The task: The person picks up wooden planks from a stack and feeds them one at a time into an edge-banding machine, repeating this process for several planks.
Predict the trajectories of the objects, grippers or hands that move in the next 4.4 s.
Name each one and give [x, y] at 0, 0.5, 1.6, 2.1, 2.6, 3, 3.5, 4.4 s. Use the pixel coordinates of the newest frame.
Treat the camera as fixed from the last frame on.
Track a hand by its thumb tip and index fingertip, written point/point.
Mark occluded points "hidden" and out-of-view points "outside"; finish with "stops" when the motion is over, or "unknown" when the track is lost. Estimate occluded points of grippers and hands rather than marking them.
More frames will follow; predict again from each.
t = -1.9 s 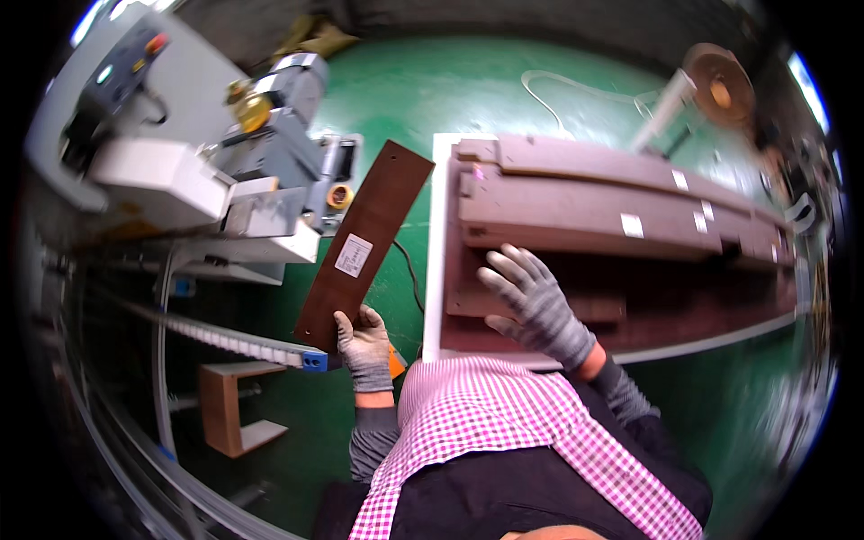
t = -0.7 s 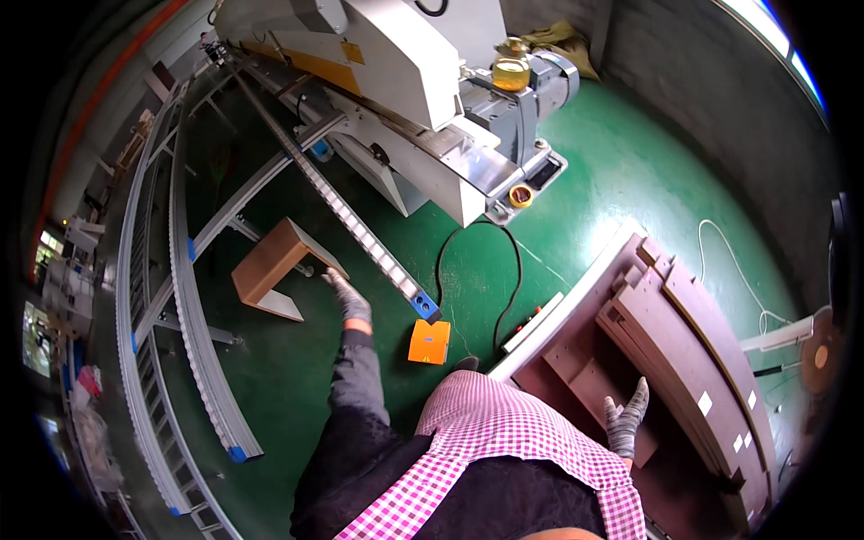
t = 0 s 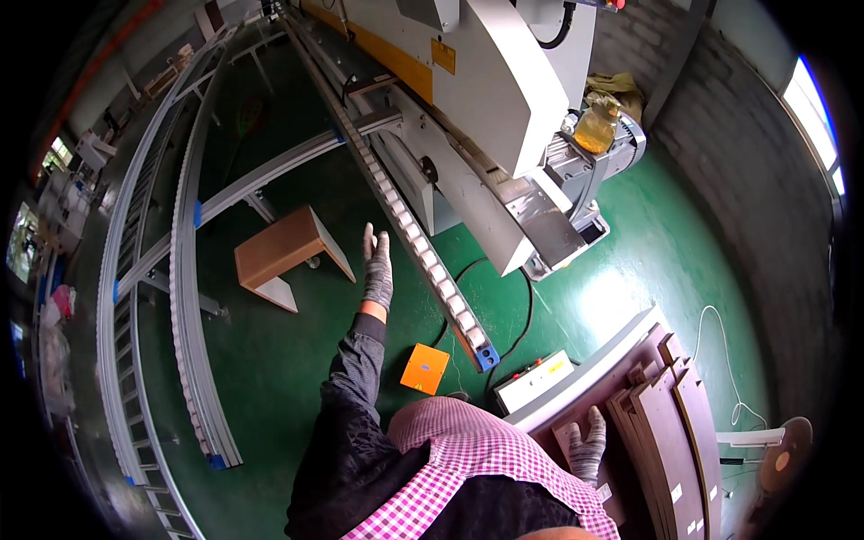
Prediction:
short brown plank with white label: [370, 84] [370, 84] [469, 153] [620, 430] [615, 500] [599, 484] [604, 492] [604, 492]
left hand: [384, 234]/[372, 224] [428, 198]/[393, 169] [438, 191]/[433, 149] [507, 407]/[555, 375] [566, 482]/[595, 461] [519, 453]/[526, 430] [441, 341]/[418, 313] [390, 219]/[408, 222]
right hand: [572, 429]/[593, 410] [552, 415]/[571, 395] [552, 438]/[567, 424] [549, 449]/[587, 414] [579, 506]/[619, 475] [581, 504]/[621, 468] [563, 460]/[591, 431] [537, 401]/[555, 367]

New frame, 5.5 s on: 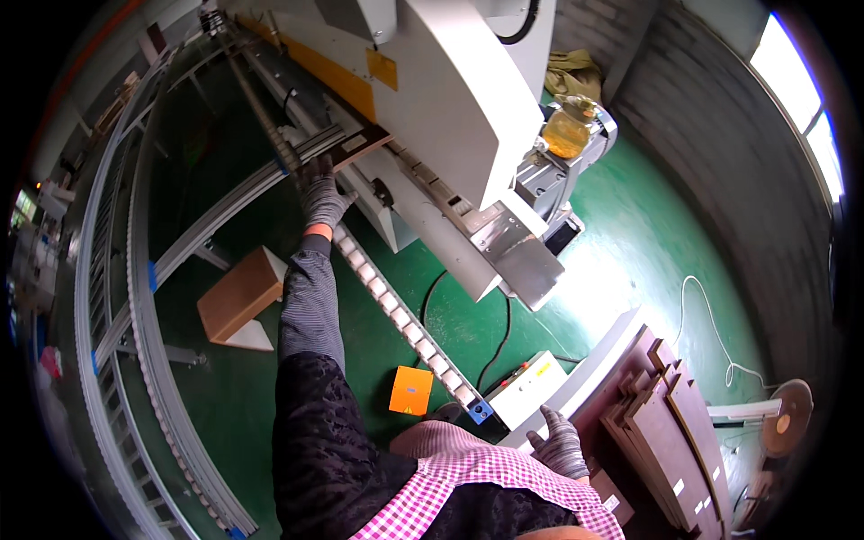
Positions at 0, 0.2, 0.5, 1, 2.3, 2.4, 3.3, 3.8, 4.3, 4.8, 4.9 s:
short brown plank with white label: [351, 146] [370, 158] [396, 186] [553, 444] [603, 485] [603, 489] [607, 495] stops
short brown plank with white label: hidden hidden hidden hidden hidden [247, 203] [247, 203] [247, 203] [247, 203] [374, 186] [384, 194]
left hand: [351, 193]/[326, 152] [355, 191]/[334, 149] [379, 223]/[368, 195] [486, 456]/[507, 406] [550, 484]/[568, 460] [523, 466]/[530, 443] [376, 282]/[334, 246] [368, 243]/[333, 210] [368, 229]/[335, 193] [354, 206]/[324, 167] [357, 216]/[327, 175]
right hand: [530, 436]/[545, 408] [532, 442]/[547, 417] [540, 451]/[556, 427] [542, 476]/[570, 440] [592, 508]/[629, 479] [588, 496]/[619, 474] [517, 454]/[521, 440] [529, 444]/[528, 433] [527, 442]/[530, 430] [529, 450]/[531, 442] [529, 453]/[532, 444]

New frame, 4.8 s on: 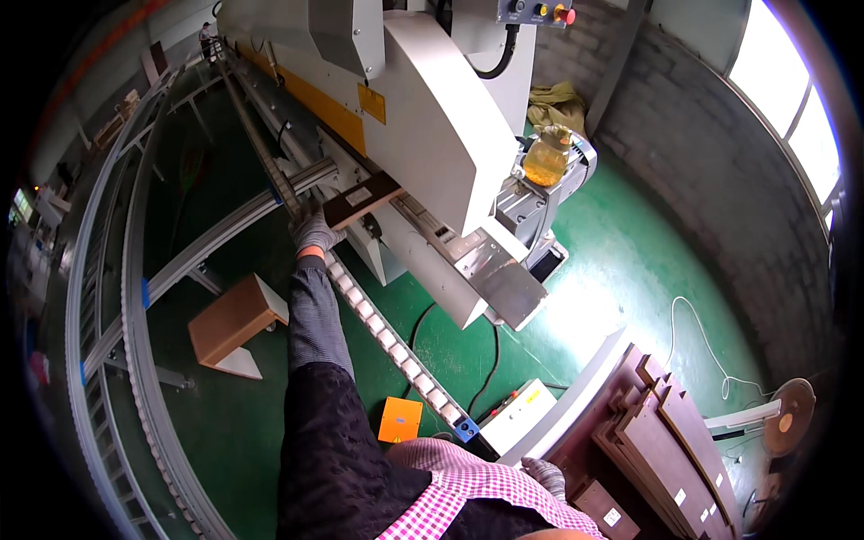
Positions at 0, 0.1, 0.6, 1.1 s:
short brown plank with white label: [360, 198] [369, 206] [542, 355] [653, 535]
left hand: [344, 235]/[316, 196] [346, 244]/[318, 205] [357, 345]/[344, 301] [554, 507]/[587, 479]
right hand: [520, 472]/[522, 464] [521, 475]/[524, 467] [524, 489]/[530, 478] [576, 529]/[613, 495]

